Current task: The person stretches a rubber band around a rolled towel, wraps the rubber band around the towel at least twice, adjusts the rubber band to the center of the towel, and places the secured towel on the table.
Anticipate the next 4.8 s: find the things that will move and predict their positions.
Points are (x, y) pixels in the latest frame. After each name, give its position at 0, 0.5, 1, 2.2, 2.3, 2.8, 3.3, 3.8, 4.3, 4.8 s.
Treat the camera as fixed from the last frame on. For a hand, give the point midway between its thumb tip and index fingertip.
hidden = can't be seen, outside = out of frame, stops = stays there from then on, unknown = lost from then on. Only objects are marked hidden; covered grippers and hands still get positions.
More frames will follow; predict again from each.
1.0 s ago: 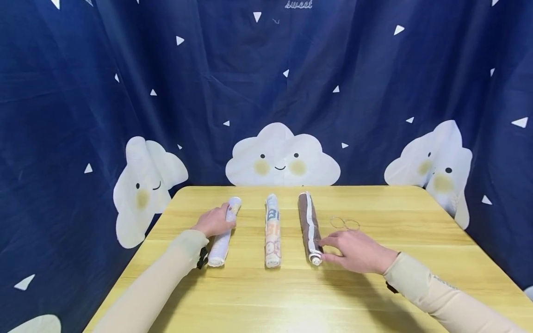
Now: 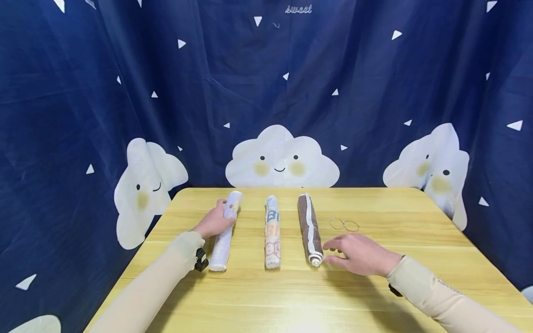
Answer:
lavender rolled towel: (225, 232) (228, 234) (234, 233) (249, 237) (247, 237) (249, 240) stops
thin brown rubber band: hidden (345, 243) (345, 243) (344, 240) (344, 241) (344, 241) (344, 244) (346, 249) (342, 250) (334, 245)
left hand: (228, 211) (232, 208) (237, 206) (257, 214) (258, 215) (263, 220) (266, 224) stops
right hand: (324, 256) (337, 254) (347, 252) (345, 247) (346, 248) (349, 250) (346, 248) (350, 256) (339, 253) (327, 237)

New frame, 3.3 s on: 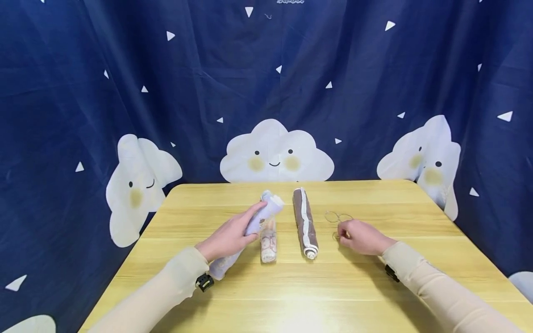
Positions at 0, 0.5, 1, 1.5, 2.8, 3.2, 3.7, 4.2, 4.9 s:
lavender rolled towel: (245, 237) (245, 237) (246, 237) (246, 237) (255, 242) (257, 243) (263, 243) (263, 249) (268, 248)
thin brown rubber band: (338, 237) (340, 242) (336, 243) (328, 239) (305, 228) (298, 226) (286, 229) (281, 229) (283, 226)
left hand: (260, 219) (260, 220) (260, 220) (260, 221) (273, 233) (276, 236) (280, 235) (287, 232) (286, 222)
right hand: (340, 241) (344, 249) (333, 247) (321, 231) (297, 222) (291, 222) (281, 229) stops

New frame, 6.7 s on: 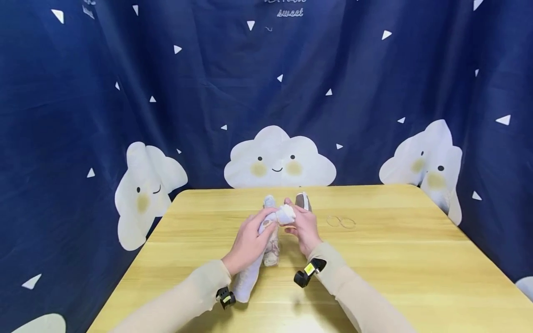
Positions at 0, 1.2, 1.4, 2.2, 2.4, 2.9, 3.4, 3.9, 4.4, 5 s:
lavender rolled towel: (261, 252) (274, 259) (273, 258) (264, 270) (264, 271) (259, 272) (252, 276) (255, 272) (261, 267) (269, 262)
thin brown rubber band: (277, 217) (285, 219) (284, 218) (283, 226) (285, 229) (283, 232) (279, 237) (283, 233) (285, 230) (293, 232)
left hand: (276, 218) (279, 217) (278, 217) (282, 228) (283, 234) (281, 235) (281, 240) (280, 235) (279, 232) (292, 231)
right hand: (282, 204) (297, 205) (297, 204) (282, 223) (285, 233) (284, 236) (279, 242) (284, 236) (287, 229) (294, 223)

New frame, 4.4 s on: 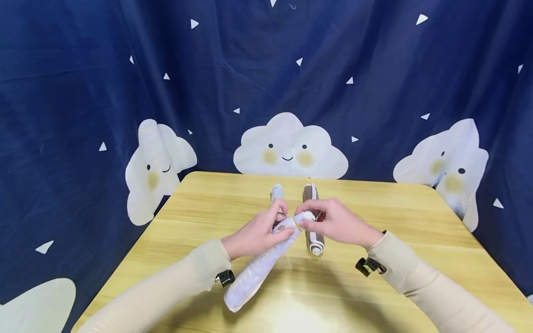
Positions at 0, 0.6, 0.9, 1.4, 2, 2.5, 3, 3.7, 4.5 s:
lavender rolled towel: (268, 258) (276, 253) (276, 253) (276, 260) (277, 257) (274, 254) (272, 249) (278, 255) (277, 246)
thin brown rubber band: (295, 223) (303, 226) (304, 225) (304, 228) (302, 231) (298, 228) stops
left hand: (289, 225) (302, 225) (302, 227) (299, 236) (299, 245) (292, 239) stops

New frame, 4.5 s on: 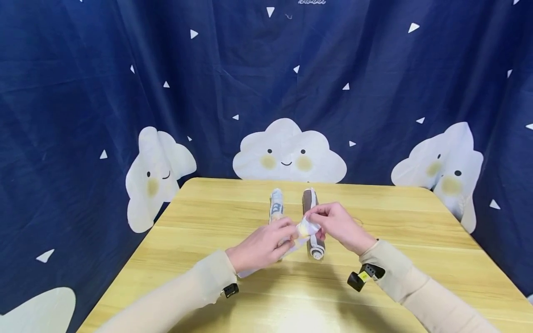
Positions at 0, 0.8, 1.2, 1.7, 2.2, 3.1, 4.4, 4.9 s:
left hand: (294, 245) (294, 244) (294, 242) (298, 238) (300, 238) (296, 247) (299, 238) (306, 235)
right hand: (306, 220) (301, 230) (304, 223) (302, 220) (303, 224) (305, 227) (309, 227) (313, 220)

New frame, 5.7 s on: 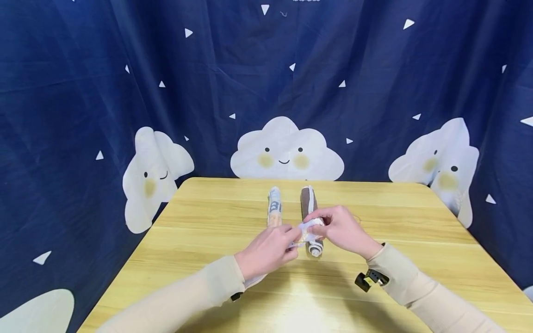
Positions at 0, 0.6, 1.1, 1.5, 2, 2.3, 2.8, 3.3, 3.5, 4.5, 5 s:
right hand: (306, 228) (308, 222) (306, 226) (311, 222) (308, 219) (306, 222) (308, 216) (306, 218) (306, 217) (311, 219) (314, 218)

